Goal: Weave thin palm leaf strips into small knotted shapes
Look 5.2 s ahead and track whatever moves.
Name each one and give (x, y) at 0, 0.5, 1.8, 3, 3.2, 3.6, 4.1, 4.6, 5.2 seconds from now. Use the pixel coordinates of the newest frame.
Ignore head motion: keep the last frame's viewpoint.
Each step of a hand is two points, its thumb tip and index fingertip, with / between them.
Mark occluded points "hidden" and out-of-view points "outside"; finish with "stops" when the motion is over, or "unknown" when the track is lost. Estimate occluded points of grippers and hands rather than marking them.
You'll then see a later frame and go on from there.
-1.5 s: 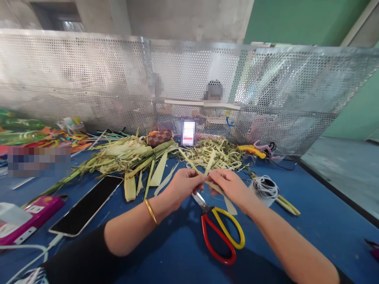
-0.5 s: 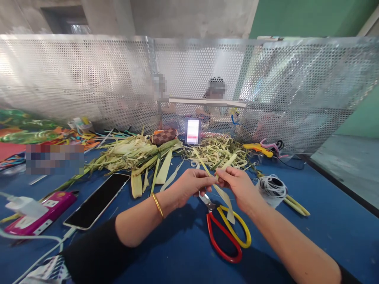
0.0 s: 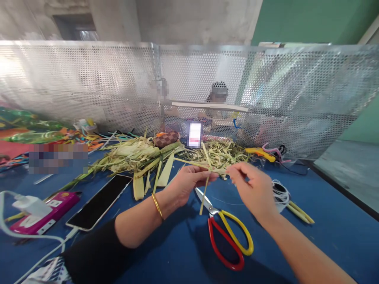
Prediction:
thin knotted palm leaf strips: (210, 171) (209, 172) (205, 170) (223, 201) (217, 194) (210, 178) (208, 177) (211, 176) (212, 176)
left hand: (216, 173)/(215, 175) (215, 176)/(213, 175) (207, 168)/(208, 170) (238, 207)/(230, 218) (228, 188)/(224, 204) (208, 179)/(211, 179) (212, 176)/(212, 176) (219, 181)/(214, 182) (216, 179)/(214, 178)
right hand: (227, 169)/(226, 175) (206, 188)/(210, 201) (219, 190)/(224, 200) (214, 180)/(218, 188) (225, 174)/(225, 178) (218, 182)/(216, 186) (214, 185)/(212, 186) (203, 195)/(201, 197) (214, 176)/(216, 183)

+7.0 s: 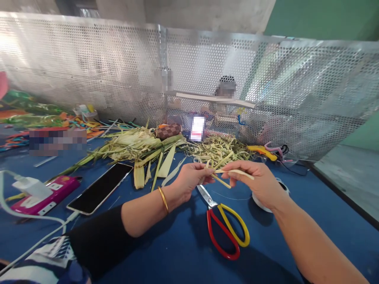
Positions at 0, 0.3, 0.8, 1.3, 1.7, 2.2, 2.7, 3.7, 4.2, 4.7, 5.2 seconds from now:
thin knotted palm leaf strips: (214, 173) (216, 175) (216, 176) (218, 177) (215, 170) (215, 171) (216, 173) (223, 190) (217, 179) (211, 172) (205, 173)
left hand: (216, 170)/(213, 173) (219, 174)/(216, 178) (217, 175)/(216, 176) (220, 177)/(218, 179) (217, 174)/(217, 176) (216, 177)/(216, 179) unknown
right hand: (227, 173)/(222, 171) (232, 161)/(224, 166) (233, 162)/(223, 154) (234, 160)/(230, 158) (224, 168)/(225, 174) (218, 172)/(220, 178) (220, 170)/(219, 169) (227, 165)/(230, 172) (223, 171)/(223, 175) (208, 189)/(204, 189) (202, 196)/(201, 198)

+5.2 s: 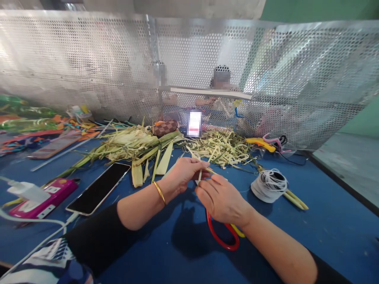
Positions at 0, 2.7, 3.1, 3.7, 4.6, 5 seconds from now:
thin knotted palm leaf strips: (203, 168) (198, 187) (199, 188) (205, 201) (207, 210) (211, 214)
left hand: (211, 165)/(209, 169) (200, 185)/(205, 189) (204, 189)/(208, 190) (210, 201)/(210, 207) (216, 217)/(213, 233) (216, 225)/(216, 238)

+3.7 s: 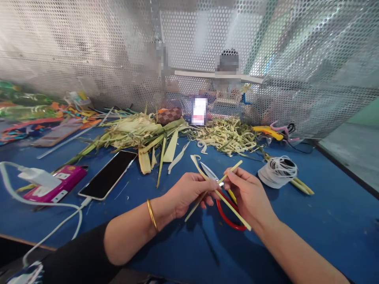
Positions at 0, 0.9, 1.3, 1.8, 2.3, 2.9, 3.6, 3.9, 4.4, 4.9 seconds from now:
thin knotted palm leaf strips: (216, 185) (219, 194) (222, 198) (216, 190) (212, 175) (213, 180) (212, 175) (210, 176) (217, 190) (216, 197)
left hand: (221, 185)/(221, 192) (227, 201)/(225, 214) (228, 208)/(228, 219) (225, 190)/(218, 197) (216, 182)/(219, 180) (222, 187)/(217, 181) (217, 176)/(214, 181) (214, 172)/(214, 179) (226, 192)/(222, 201) (224, 202)/(228, 214)
right hand: (225, 171)/(226, 179) (213, 182)/(219, 190) (219, 177)/(224, 188) (226, 181)/(225, 189) (215, 197)/(204, 190) (210, 205)/(205, 206) (219, 189)/(221, 203) (216, 188)/(215, 203) (226, 175)/(224, 182) (217, 185)/(213, 188)

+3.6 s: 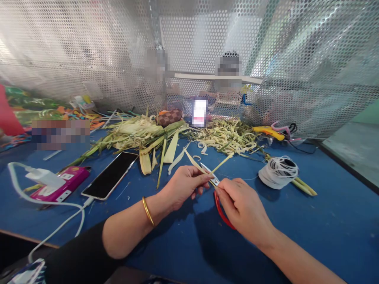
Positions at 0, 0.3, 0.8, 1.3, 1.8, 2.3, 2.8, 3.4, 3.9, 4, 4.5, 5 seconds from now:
thin knotted palm leaf strips: (210, 175) (209, 176) (215, 190) (215, 197) (218, 198) (214, 186) (206, 170) (205, 169) (223, 179) (220, 181) (207, 176) (213, 190)
left hand: (215, 176)/(213, 181) (212, 172)/(213, 179) (224, 192)/(221, 201) (222, 202)/(226, 214) (225, 204)/(224, 215) (221, 184)/(218, 193) (210, 169)/(214, 171) (213, 172)/(212, 170) (214, 182)/(224, 177) (216, 180)/(225, 182) (211, 174)/(212, 174) (223, 189)/(219, 203)
right hand: (218, 189)/(219, 202) (214, 187)/(213, 203) (224, 175)/(223, 182) (215, 185)/(212, 188) (223, 176)/(224, 184) (223, 171)/(220, 178) (219, 176)/(219, 182) (213, 179)/(211, 189) (234, 168)/(232, 173) (231, 170)/(229, 175) (211, 188)/(215, 200) (213, 176)/(212, 176)

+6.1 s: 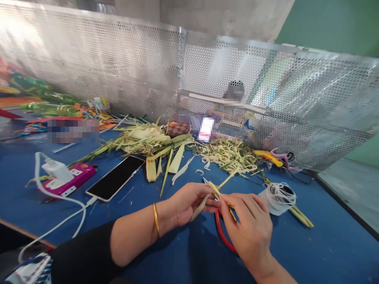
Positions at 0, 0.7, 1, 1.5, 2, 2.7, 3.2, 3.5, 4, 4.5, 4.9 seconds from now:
thin knotted palm leaf strips: (213, 192) (212, 194) (216, 194) (216, 194) (208, 185) (212, 191) (219, 194) (214, 189) (210, 186) (217, 194) (217, 195)
left hand: (215, 192)/(220, 194) (218, 192)/(220, 191) (224, 194)/(224, 193) (222, 197)/(218, 192) (215, 189)/(213, 188) (220, 197)/(220, 198) (227, 204)/(225, 207) (220, 191)/(218, 196) (218, 189)/(214, 190) (223, 197)/(221, 200) (217, 198)/(218, 198)
right hand: (225, 200)/(220, 199) (211, 209)/(204, 210) (222, 191)/(222, 197) (221, 191)/(218, 194) (214, 208)/(206, 201) (221, 203)/(215, 204) (224, 195)/(224, 203) (228, 197)/(224, 190) (215, 199)/(212, 208) (223, 198)/(218, 196) (220, 201)/(224, 210)

